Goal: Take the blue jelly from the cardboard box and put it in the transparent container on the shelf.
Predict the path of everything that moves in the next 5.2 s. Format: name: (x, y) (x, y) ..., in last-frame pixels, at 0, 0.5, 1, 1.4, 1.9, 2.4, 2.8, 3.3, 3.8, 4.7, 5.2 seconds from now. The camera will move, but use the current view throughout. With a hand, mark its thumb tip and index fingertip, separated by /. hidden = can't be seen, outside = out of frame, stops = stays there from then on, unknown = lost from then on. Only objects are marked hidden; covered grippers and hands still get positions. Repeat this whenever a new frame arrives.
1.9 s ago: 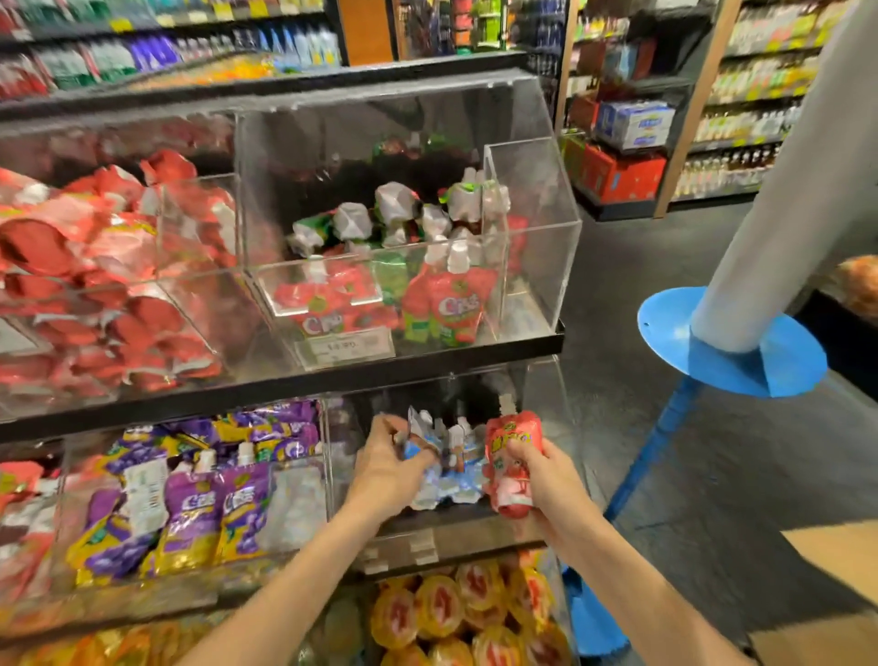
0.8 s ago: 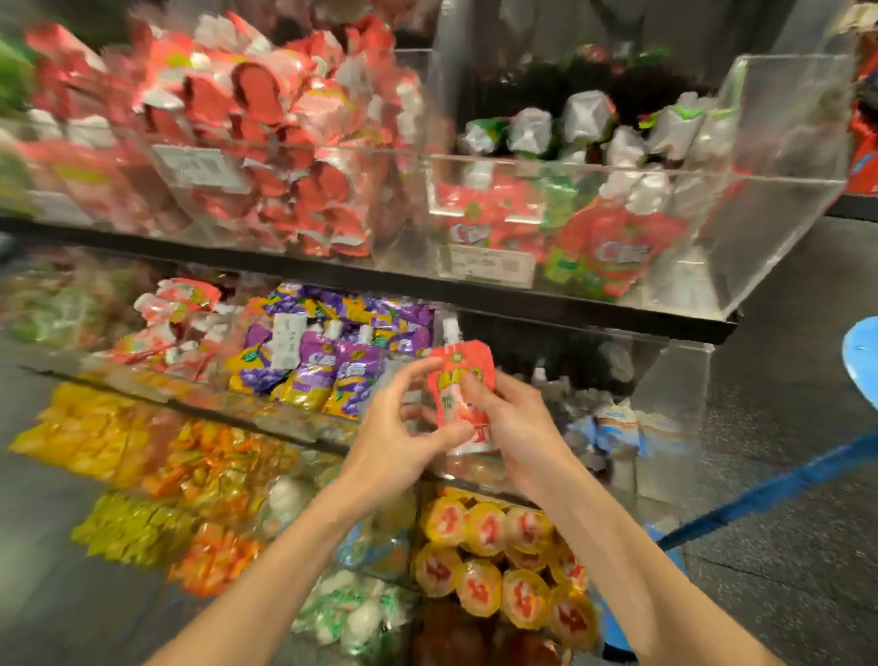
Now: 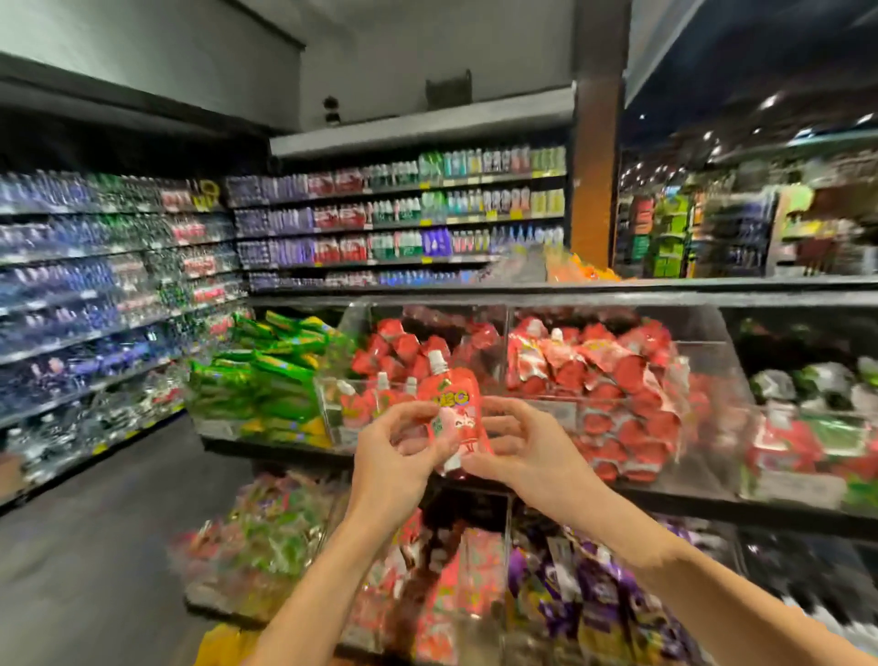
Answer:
red jelly pouch with yellow lettering: (453, 415) (421, 357) (421, 335) (427, 340) hidden hidden hidden hidden hidden hidden hidden
left hand: (459, 436)/(443, 412) (431, 372)/(424, 337) (417, 330)/(414, 329) (410, 350)/(425, 334) (438, 401)/(436, 402) unknown
right hand: (464, 466)/(471, 410) (422, 347)/(424, 350) (418, 324)/(423, 335) (431, 336)/(440, 341) (444, 426)/(447, 431) unknown

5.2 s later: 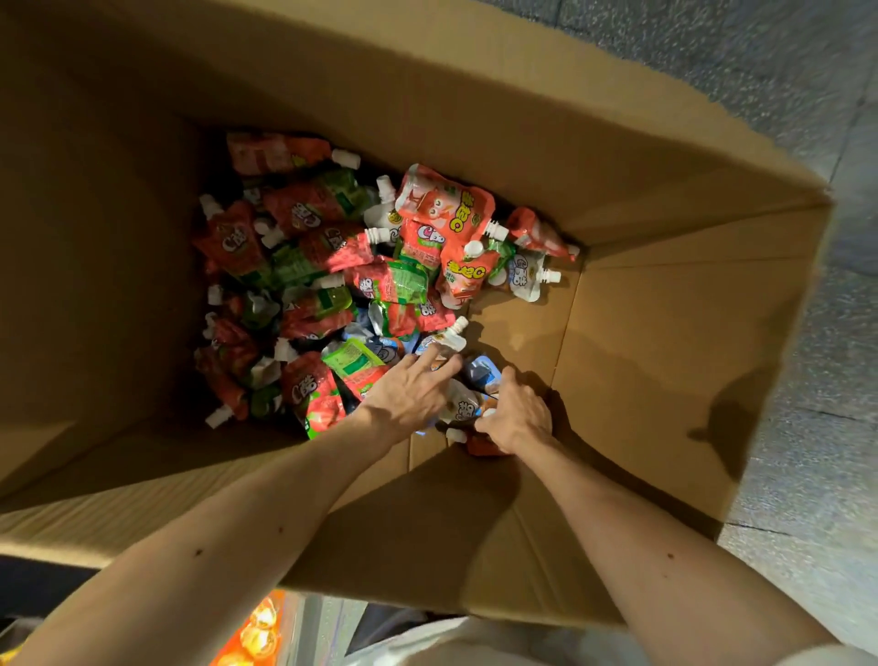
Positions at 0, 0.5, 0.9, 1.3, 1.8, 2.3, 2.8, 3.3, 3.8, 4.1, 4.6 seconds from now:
bunch of blue and white jelly pouches: (469, 376) (457, 369) (405, 361) (100, 491) hidden hidden outside outside outside outside outside
blue and white jelly pouch: hidden (394, 360) (323, 354) outside hidden hidden outside outside outside hidden hidden
left hand: (435, 400)/(435, 385) (416, 362)/(394, 376) (363, 333)/(338, 327) outside unknown
right hand: (479, 423)/(506, 376) (448, 395)/(469, 373) (392, 365)/(398, 365) outside unknown

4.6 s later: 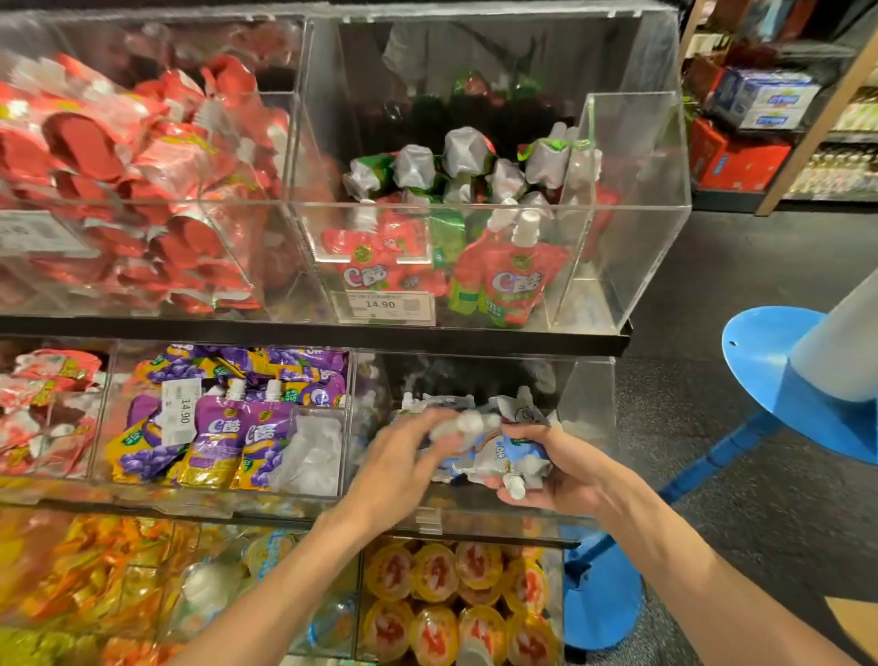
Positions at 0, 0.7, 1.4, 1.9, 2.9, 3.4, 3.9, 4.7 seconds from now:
bunch of blue and white jelly pouches: (505, 448) (519, 453) (505, 443) (497, 445) (455, 439) (445, 466) (438, 474) hidden
left hand: (458, 431)/(464, 417) (399, 399)/(410, 384) (483, 468)/(489, 418) (460, 427)/(439, 430) (435, 403)/(426, 430) (422, 488)/(413, 455) (409, 488)/(402, 489) outside
right hand: (496, 437)/(490, 449) (498, 448)/(500, 445) (499, 448)/(489, 457) (514, 419)/(521, 426) (466, 429)/(484, 442) unknown

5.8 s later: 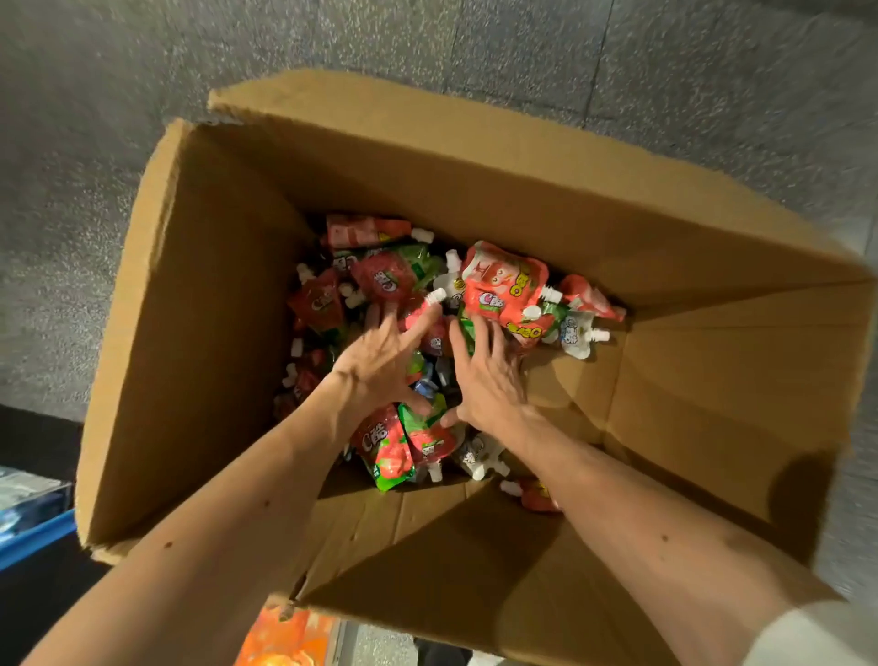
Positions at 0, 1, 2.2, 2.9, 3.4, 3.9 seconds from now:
bunch of red and green jelly pouches: (446, 334) (431, 400) hidden hidden hidden hidden
left hand: (428, 408)/(427, 296) (418, 410)/(380, 351) unknown
right hand: (438, 422)/(458, 318) (433, 440)/(467, 381) unknown

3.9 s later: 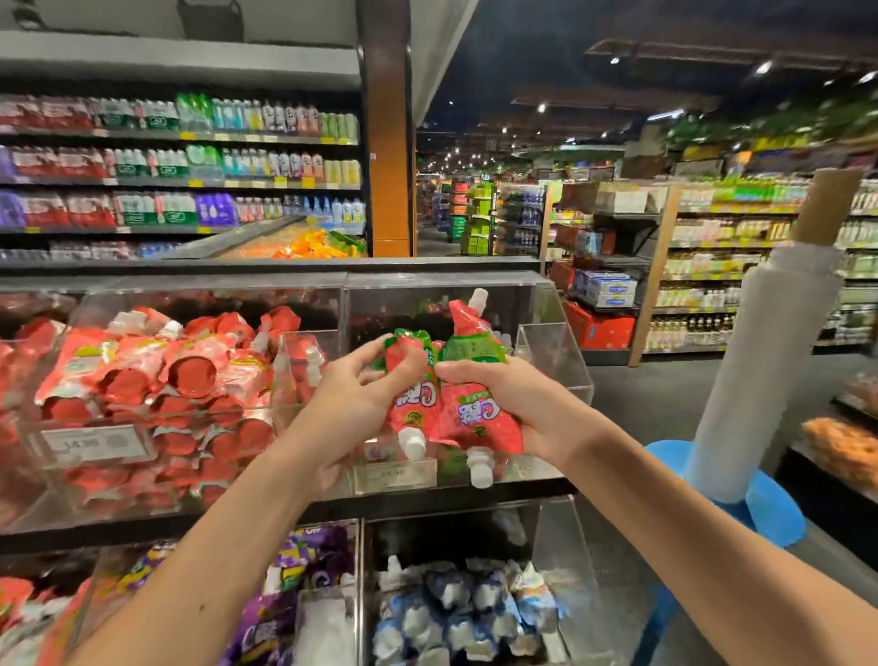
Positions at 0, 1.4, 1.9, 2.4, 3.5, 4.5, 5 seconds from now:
bunch of red and green jelly pouches: (457, 391) (501, 356) (480, 340) (497, 354) (490, 364) (523, 332) (483, 337)
red and green jelly pouch: (469, 323) (511, 304) (481, 289) (483, 305) (448, 306) (424, 365) (415, 390)
left hand: (424, 352)/(415, 341) (383, 370)/(379, 347) (444, 376)/(440, 311) (401, 338)/(423, 314) (432, 306)/(437, 310) (413, 377)/(420, 355) (413, 394)/(394, 396)
right hand: (435, 376)/(423, 367) (477, 332)/(477, 345) (453, 307)/(451, 324) (464, 329)/(462, 342) (457, 368)/(428, 347) (517, 283)/(525, 282) (489, 300)/(493, 295)

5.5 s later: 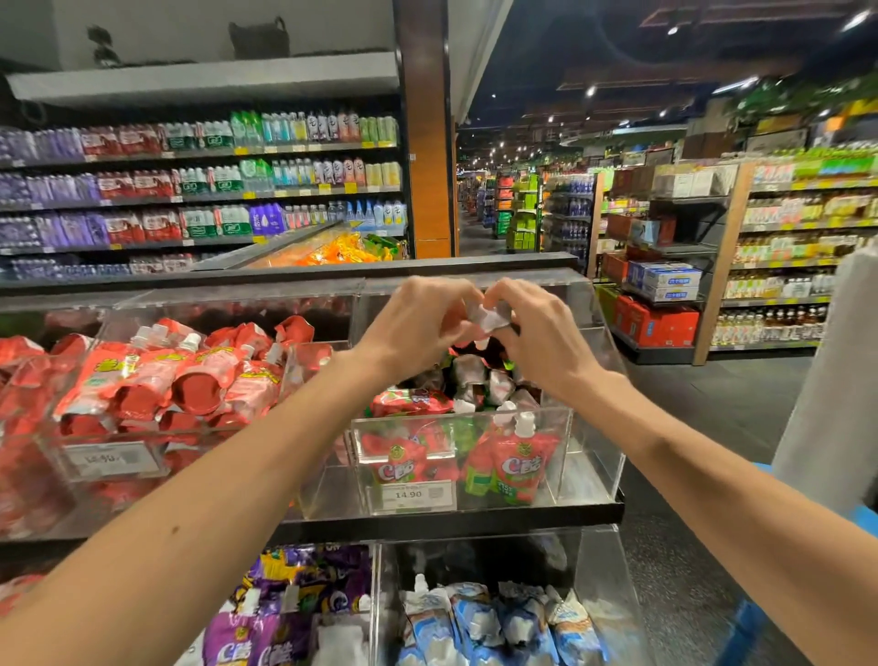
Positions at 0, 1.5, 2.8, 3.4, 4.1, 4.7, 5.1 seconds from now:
left hand: (469, 328)/(482, 302) outside outside outside outside outside outside
right hand: (504, 332)/(491, 311) outside outside outside outside unknown

